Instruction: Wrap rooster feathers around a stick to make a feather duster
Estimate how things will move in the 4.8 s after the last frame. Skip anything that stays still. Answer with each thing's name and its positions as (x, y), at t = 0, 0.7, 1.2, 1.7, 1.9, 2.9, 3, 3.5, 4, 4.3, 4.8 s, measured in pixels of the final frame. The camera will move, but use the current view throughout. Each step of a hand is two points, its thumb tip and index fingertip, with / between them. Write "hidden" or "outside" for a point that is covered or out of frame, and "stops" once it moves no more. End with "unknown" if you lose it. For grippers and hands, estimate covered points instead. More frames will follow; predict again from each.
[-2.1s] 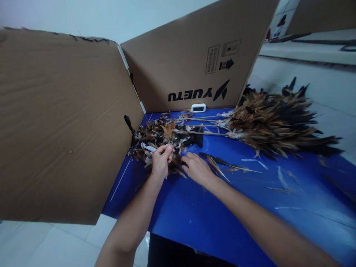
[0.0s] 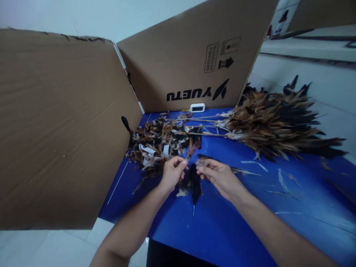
small bunch of brown feathers: (191, 150) (198, 157) (199, 157) (174, 141) (175, 142) (189, 147) (191, 150) (193, 154) (192, 153) (198, 157) (199, 158)
left hand: (189, 160)/(187, 166) (194, 165)/(194, 170) (195, 168)/(195, 172) (175, 151)/(176, 153) (176, 151)/(176, 154) (186, 159)/(185, 162) (187, 161)/(187, 164) (191, 164)/(188, 166) (190, 161)/(187, 165) (194, 164)/(191, 168) (195, 165)/(192, 170)
right hand: (198, 168)/(198, 163) (199, 165)/(198, 165) (199, 167)/(197, 166) (193, 184)/(188, 184) (191, 182)/(188, 184) (200, 165)/(205, 168) (201, 165)/(206, 168) (202, 168)/(207, 170) (196, 171)/(197, 167) (195, 168)/(195, 172) (202, 165)/(201, 168)

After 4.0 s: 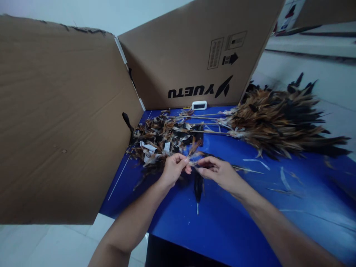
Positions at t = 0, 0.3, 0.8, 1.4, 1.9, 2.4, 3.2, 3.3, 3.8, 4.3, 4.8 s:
small bunch of brown feathers: (194, 150) (200, 155) (201, 156) (202, 156) (189, 144) (194, 149) (203, 157) (205, 157) (210, 160) (202, 153) (168, 132)
left hand: (192, 158)/(189, 162) (196, 161)/(193, 165) (197, 163)/(194, 168) (196, 163)/(194, 168) (188, 156)/(188, 160) unknown
right hand: (198, 168)/(198, 165) (197, 166)/(197, 169) (204, 162)/(203, 165) (203, 162)/(201, 164) (200, 168)/(198, 172) (196, 172)/(194, 174) (201, 166)/(206, 172) (201, 166)/(204, 171) (200, 167)/(206, 173) (216, 152)/(213, 155) (201, 159)/(199, 160)

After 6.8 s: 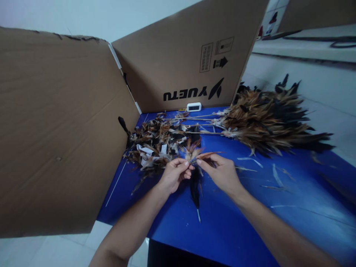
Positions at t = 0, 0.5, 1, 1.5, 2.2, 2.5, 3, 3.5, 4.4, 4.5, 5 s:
small bunch of brown feathers: (191, 151) (191, 152) (193, 154) (194, 154) (196, 154) (197, 154) (200, 156) (201, 157) (200, 157) (194, 154) (175, 140)
left hand: (191, 162)/(188, 164) (190, 162)/(188, 165) (193, 164)/(191, 167) (194, 165)/(192, 168) (193, 163)/(192, 168) (192, 163)/(191, 167) (189, 164)/(192, 166) (187, 165)/(191, 166) (194, 166)/(193, 170) (190, 163)/(190, 167) (175, 152)/(176, 155)
right hand: (199, 160)/(197, 158) (202, 158)/(202, 158) (202, 159)/(201, 159) (201, 160)/(199, 159) (197, 162)/(197, 162) (197, 162)/(200, 165) (196, 162)/(201, 167) (192, 163)/(194, 166) (194, 164)/(196, 166) (199, 161)/(198, 158) (202, 167)/(204, 170)

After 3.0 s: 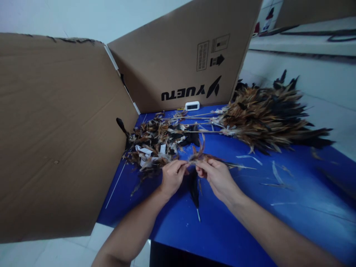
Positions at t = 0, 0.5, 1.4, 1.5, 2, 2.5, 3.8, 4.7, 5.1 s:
small bunch of brown feathers: (198, 156) (200, 157) (198, 157) (192, 154) (173, 140) (177, 143) (193, 156) (197, 157) (191, 152)
left hand: (188, 164)/(190, 165) (186, 165)/(190, 165) (192, 165)/(192, 170) (188, 162)/(189, 167) (173, 152)/(174, 155) (179, 155)/(180, 158) (190, 163)/(191, 168) (191, 164)/(193, 169) (188, 161)/(189, 166)
right hand: (195, 161)/(199, 166) (190, 162)/(193, 165) (193, 163)/(194, 166) (198, 160)/(197, 158) (201, 166)/(204, 170) (200, 161)/(204, 164) (194, 161)/(199, 163) (193, 162)/(198, 164) (210, 149)/(210, 149)

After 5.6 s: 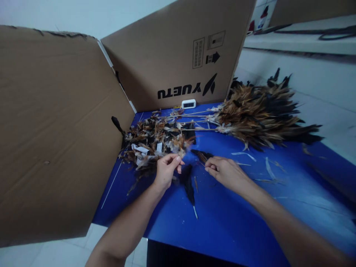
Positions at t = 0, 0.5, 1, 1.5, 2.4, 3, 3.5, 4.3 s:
small bunch of brown feathers: (182, 146) (172, 141) (189, 153) (189, 154) (184, 150) (192, 155) stops
narrow brown feather with pale quill: (204, 159) (203, 162) (201, 166) (199, 170) (211, 168) (199, 169) (197, 167) hidden
left hand: (180, 157)/(181, 160) (174, 153)/(174, 156) (189, 162)/(187, 164) (188, 162)/(188, 165) (185, 160)/(184, 163) (190, 164)/(189, 167) stops
right hand: (210, 168)/(206, 170) (201, 161)/(198, 164) (199, 164)/(199, 167) (196, 166)/(197, 170) (203, 163)/(204, 163) (195, 165)/(199, 170) (197, 165)/(200, 169) (199, 165)/(200, 163)

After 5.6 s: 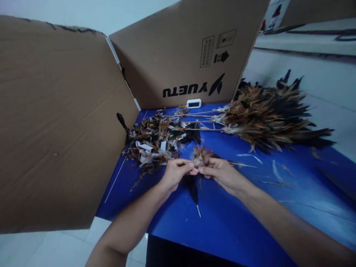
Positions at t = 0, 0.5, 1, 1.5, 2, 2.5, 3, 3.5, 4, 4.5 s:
left hand: (196, 164)/(195, 165) (196, 163)/(194, 164) (197, 163)/(195, 165) (198, 165)/(196, 167) (199, 168)/(199, 170) (198, 165)/(197, 168) (194, 166)/(197, 168) (198, 174)/(201, 170) (196, 170)/(201, 169) (195, 170)/(197, 170)
right hand: (199, 169)/(198, 166) (199, 168)/(196, 169) (201, 167)/(197, 167) (199, 166)/(200, 171) (199, 168)/(196, 167) (200, 168)/(200, 172) (198, 167)/(198, 170) (201, 167)/(201, 169) (202, 168)/(205, 171) (202, 168)/(207, 173)

